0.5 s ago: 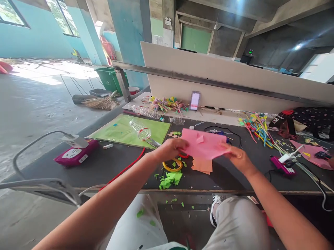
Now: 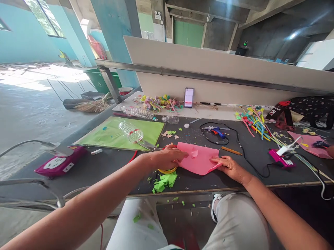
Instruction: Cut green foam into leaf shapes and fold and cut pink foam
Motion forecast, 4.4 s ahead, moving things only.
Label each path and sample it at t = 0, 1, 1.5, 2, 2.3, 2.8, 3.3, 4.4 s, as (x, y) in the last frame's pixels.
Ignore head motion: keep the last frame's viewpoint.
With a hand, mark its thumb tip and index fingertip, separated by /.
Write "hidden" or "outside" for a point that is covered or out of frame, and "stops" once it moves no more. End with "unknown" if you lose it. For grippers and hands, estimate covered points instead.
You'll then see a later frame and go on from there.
pink foam sheet: (197, 159) (210, 162) (210, 159) (209, 158) (209, 158) (211, 158) (202, 156) (163, 170)
right hand: (216, 167)/(211, 163) (231, 170)/(225, 168) (230, 161)/(231, 166) (229, 158)/(230, 160) (227, 158)/(228, 155) (225, 155)/(226, 152) (223, 171)/(222, 171) (166, 209)/(181, 176)

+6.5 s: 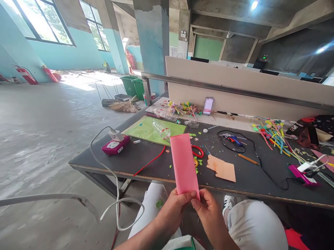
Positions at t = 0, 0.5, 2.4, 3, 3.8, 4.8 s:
pink foam sheet: (184, 165) (185, 173) (217, 183) (201, 189) (190, 208) (192, 200)
left hand: (195, 194)/(196, 192) (189, 192)/(194, 188) (215, 203)/(232, 205) (201, 175)/(202, 178) (176, 161)/(178, 163) (187, 165)/(189, 167)
right hand: (192, 197)/(192, 199) (197, 199)/(197, 204) (227, 173)/(214, 175) (200, 189)/(194, 191) (190, 207)/(189, 215) (204, 195)/(196, 188)

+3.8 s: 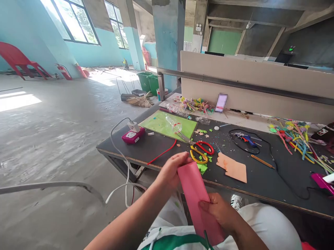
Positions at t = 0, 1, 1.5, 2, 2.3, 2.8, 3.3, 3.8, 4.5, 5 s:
pink foam sheet: (199, 201) (201, 193) (201, 186) (210, 191) (209, 180) (211, 185) (209, 187) (207, 194) (217, 188) (221, 185)
left hand: (187, 155)/(189, 157) (198, 160)/(199, 162) (199, 160)/(200, 162) (204, 183)/(203, 162) (206, 185)/(209, 167) (206, 190)/(214, 176) (207, 175)/(211, 177) (207, 178)/(208, 187) (205, 187)/(207, 184) (210, 197)/(210, 190)
right hand: (199, 200)/(197, 208) (213, 190)/(206, 182) (206, 202)/(198, 195) (214, 207)/(205, 198) (213, 203)/(205, 198) (215, 183)/(214, 174) (211, 183)/(210, 175) (214, 183)/(217, 176) (223, 175)/(228, 183) (223, 174)/(224, 179)

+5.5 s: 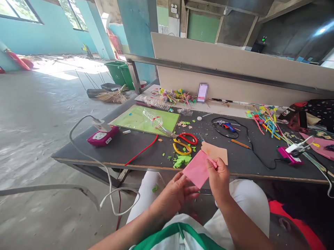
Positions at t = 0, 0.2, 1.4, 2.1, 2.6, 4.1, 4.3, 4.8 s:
pink foam sheet: (199, 169) (199, 171) (201, 174) (198, 179) (189, 185) (203, 147) (198, 146) (197, 144)
left hand: (187, 175)/(190, 171) (195, 180)/(199, 173) (200, 187)/(199, 185) (192, 188)/(189, 195) (183, 180)/(179, 192) (175, 172)/(180, 173) (167, 173)/(173, 173) (176, 166)/(182, 159)
right hand: (206, 160)/(210, 169) (203, 162)/(207, 172) (210, 165)/(212, 173) (205, 171)/(208, 177) (186, 197)/(188, 192) (213, 155)/(207, 142) (203, 151)/(202, 142) (203, 149)/(204, 140)

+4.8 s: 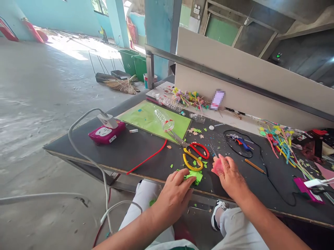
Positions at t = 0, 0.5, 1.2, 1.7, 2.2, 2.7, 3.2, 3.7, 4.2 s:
pink foam sheet: (218, 167) (219, 170) (243, 175) stops
red and yellow handled scissors: (189, 149) (189, 149) (188, 150) (187, 149) (193, 149) (224, 139) (225, 161) (226, 169) (221, 170)
jagged green foam piece: (195, 177) (194, 178) (197, 178) (196, 178) (195, 175) (193, 158) (207, 168) (202, 169) (198, 174)
left hand: (188, 188)/(196, 180) (186, 185)/(192, 175) (194, 193)/(199, 178) (191, 186)/(197, 180) (189, 179)/(196, 176) (187, 161)/(192, 160) (207, 167)/(207, 169) (210, 177)/(203, 164) (193, 180)/(202, 179)
right hand: (218, 168)/(219, 158) (222, 167)/(220, 168) (199, 158)/(196, 154) (195, 159)/(192, 147) (200, 157)/(193, 140) (218, 149)/(216, 139) (214, 168)/(220, 156) (215, 172)/(218, 162) (214, 169)/(210, 165)

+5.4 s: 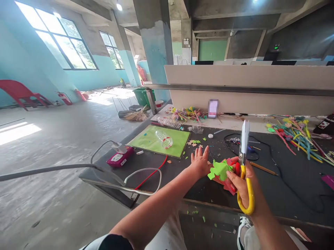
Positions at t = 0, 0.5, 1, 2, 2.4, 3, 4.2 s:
red and yellow handled scissors: (243, 169) (221, 165) (228, 155) (218, 165) (205, 163) stops
jagged green foam piece: (220, 170) (206, 165) (198, 133) (189, 136) (200, 145) (208, 150) (179, 128)
left hand: (211, 166)/(207, 148) (214, 178)/(221, 171) (203, 138)/(199, 143) (191, 139)/(187, 140) (201, 148)/(199, 148) (206, 153)/(207, 156) (182, 132)/(183, 137)
right hand: (227, 169)/(231, 163) (215, 166)/(222, 160) (227, 160)/(232, 154) (227, 174)/(227, 163) (208, 156)/(208, 154) (211, 155)/(211, 157) (213, 150)/(209, 147)

